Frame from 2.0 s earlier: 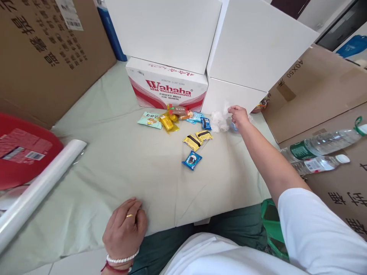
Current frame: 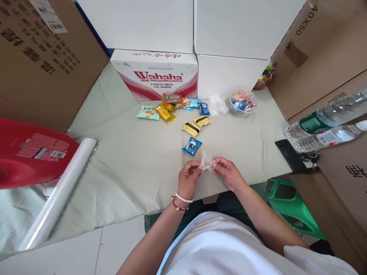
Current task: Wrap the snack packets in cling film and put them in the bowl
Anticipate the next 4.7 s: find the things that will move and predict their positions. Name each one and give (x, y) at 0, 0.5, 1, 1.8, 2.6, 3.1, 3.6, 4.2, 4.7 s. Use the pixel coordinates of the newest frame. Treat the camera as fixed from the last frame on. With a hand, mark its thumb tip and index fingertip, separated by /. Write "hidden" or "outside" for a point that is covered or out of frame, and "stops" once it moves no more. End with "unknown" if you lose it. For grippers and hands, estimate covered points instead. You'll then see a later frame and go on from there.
clear cling film sheet: (206, 161) (206, 168) (217, 167) (207, 176) (198, 160) (190, 168) (205, 162) (194, 170) (187, 175)
left hand: (203, 166)/(200, 167) (200, 167)/(197, 154) (204, 181)/(196, 177) (186, 190)/(183, 193) (185, 189)/(186, 189) (166, 184)/(160, 184) (198, 174)/(198, 173) (195, 168)/(192, 169) (156, 167)/(160, 177)
right hand: (212, 163)/(213, 166) (216, 167)/(220, 169) (232, 159)/(236, 161) (232, 157)/(236, 159) (196, 165)/(198, 167) (202, 164)/(199, 162) (203, 172)/(195, 168) (197, 169)/(199, 162) (210, 157)/(213, 160)

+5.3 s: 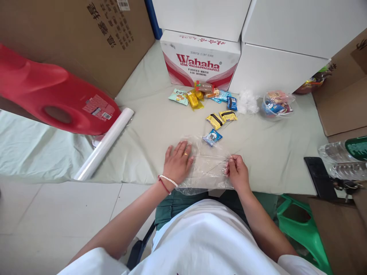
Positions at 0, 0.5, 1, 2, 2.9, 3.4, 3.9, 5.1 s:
dark blue snack packet: (212, 137) (212, 137) (212, 137) (212, 137) (219, 137) (225, 115) (231, 94) (204, 162)
dark blue snack packet: (232, 103) (232, 103) (232, 103) (232, 103) (232, 103) (232, 103) (229, 103) (201, 167)
left hand: (193, 158)/(194, 148) (191, 158)/(189, 142) stops
right hand: (229, 158)/(228, 160) (216, 142)/(218, 143) (224, 175)/(225, 166) (245, 180)/(248, 186) (223, 137)/(223, 136) unknown

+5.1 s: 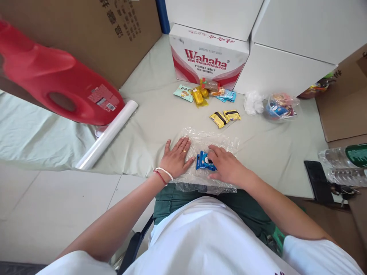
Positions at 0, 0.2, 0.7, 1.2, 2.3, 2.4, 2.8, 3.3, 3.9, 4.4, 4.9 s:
clear cling film sheet: (206, 159) (206, 159) (206, 159) (206, 159) (206, 151) (204, 150) (203, 152) stops
dark blue snack packet: (206, 160) (205, 160) (204, 162) (205, 159) (211, 154) (211, 154) (210, 154) (210, 155) (210, 157) (207, 160) (206, 157)
dark blue snack packet: (202, 164) (201, 164) (201, 166) (201, 162) (204, 160) (204, 160) (204, 161) (203, 160) (203, 160) (199, 159) (199, 157)
left hand: (193, 158)/(192, 140) (193, 158)/(192, 140) (193, 157)/(192, 140) (189, 156)/(190, 140) (184, 146)/(180, 151) (182, 145)/(179, 151) (179, 144)/(180, 152) (179, 144)/(179, 153) (181, 149)/(183, 151) (179, 145)/(182, 152) (177, 144)/(180, 153)
right hand: (209, 171)/(207, 157) (209, 170)/(208, 158) (208, 168)/(202, 156) (208, 166)/(205, 151) (229, 151)/(227, 147) (221, 149)/(220, 146) (211, 153)/(210, 150) (214, 155)/(214, 153) (209, 157)/(210, 154) (206, 153)/(210, 157) (208, 148)/(211, 155)

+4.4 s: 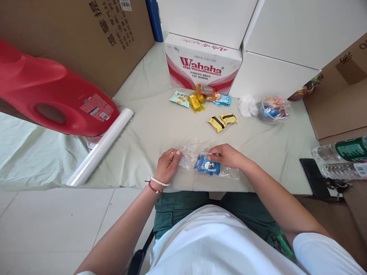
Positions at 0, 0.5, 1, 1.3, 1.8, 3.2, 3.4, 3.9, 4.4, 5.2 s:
clear cling film sheet: (206, 160) (206, 158) (206, 156) (203, 158) (211, 157) (207, 159) (205, 156) (204, 156) (204, 160) (192, 149)
dark blue snack packet: (209, 165) (208, 162) (207, 162) (208, 162) (208, 164) (202, 161) (202, 159) (207, 161) (207, 162) (198, 154)
left hand: (180, 152)/(183, 159) (178, 151)/(181, 160) (178, 155)/(174, 149) (182, 172)/(188, 167) (197, 158)/(199, 155) (195, 139)/(194, 137) (179, 147)/(183, 140) (204, 166)/(208, 160) (204, 166)/(208, 161) (187, 151)/(178, 149)
right hand: (208, 158)/(212, 162) (209, 153)/(212, 159) (207, 157)/(205, 155) (215, 148)/(211, 150) (211, 164)/(210, 159) (203, 153)/(204, 155) (205, 152)/(205, 155) (211, 141)/(212, 138) (212, 151)/(208, 151) (198, 169)/(190, 164)

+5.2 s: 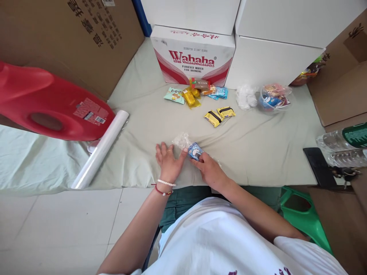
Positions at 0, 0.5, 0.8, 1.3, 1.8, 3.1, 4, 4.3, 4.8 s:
clear cling film sheet: (189, 147) (198, 152) (205, 161) (191, 152) hidden hidden (293, 103) stops
dark blue snack packet: (195, 151) (197, 151) (196, 155) (189, 153) hidden hidden (293, 103) stops
clear cling film sheet: (245, 95) (245, 95) (245, 95) (245, 95) (245, 95) (245, 95) (244, 92) (257, 80) (227, 145)
crumpled cling film piece: hidden hidden hidden hidden hidden hidden hidden (262, 78) (232, 146)
left hand: (184, 149)/(175, 147) (196, 166)/(202, 159) (196, 170)/(205, 157) (196, 172)/(204, 165) (172, 172)/(177, 168) (174, 167)/(178, 162) (174, 167)/(177, 163) (173, 168)/(177, 165) (225, 151)/(218, 140)
right hand: (196, 166)/(188, 162) (202, 170)/(195, 172) (218, 160)/(219, 154) (196, 149)/(191, 149) (190, 156)/(188, 149) (273, 88)/(275, 82) (252, 91)/(249, 89) (262, 84)/(264, 84) (240, 146)/(235, 139)

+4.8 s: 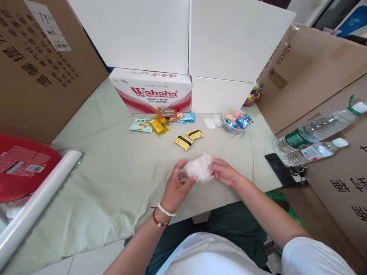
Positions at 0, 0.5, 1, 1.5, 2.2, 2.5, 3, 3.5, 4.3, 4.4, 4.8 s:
clear cling film sheet: (198, 168) (174, 166) (185, 183) (199, 185) (188, 176) (188, 177) (196, 174) (193, 170) (184, 174) (182, 173) (189, 175)
crumpled cling film piece: (205, 167) (218, 122) (213, 121) stops
left hand: (195, 176)/(188, 165) (168, 170)/(168, 167) (179, 193)/(181, 183) (190, 184)/(184, 182) (181, 185)/(169, 176) (167, 181)/(158, 179) (164, 173)/(175, 177) (179, 183)/(175, 185) (151, 178)/(151, 184) (148, 183)/(141, 186) (168, 190)/(174, 180)
right hand: (209, 167)/(205, 161) (210, 125)/(213, 121) (188, 175)/(188, 176) (208, 177)/(206, 176) (202, 178)/(204, 167) (211, 172)/(211, 171) (223, 166)/(222, 165) (210, 169)/(207, 172) (211, 173)/(213, 176) stops

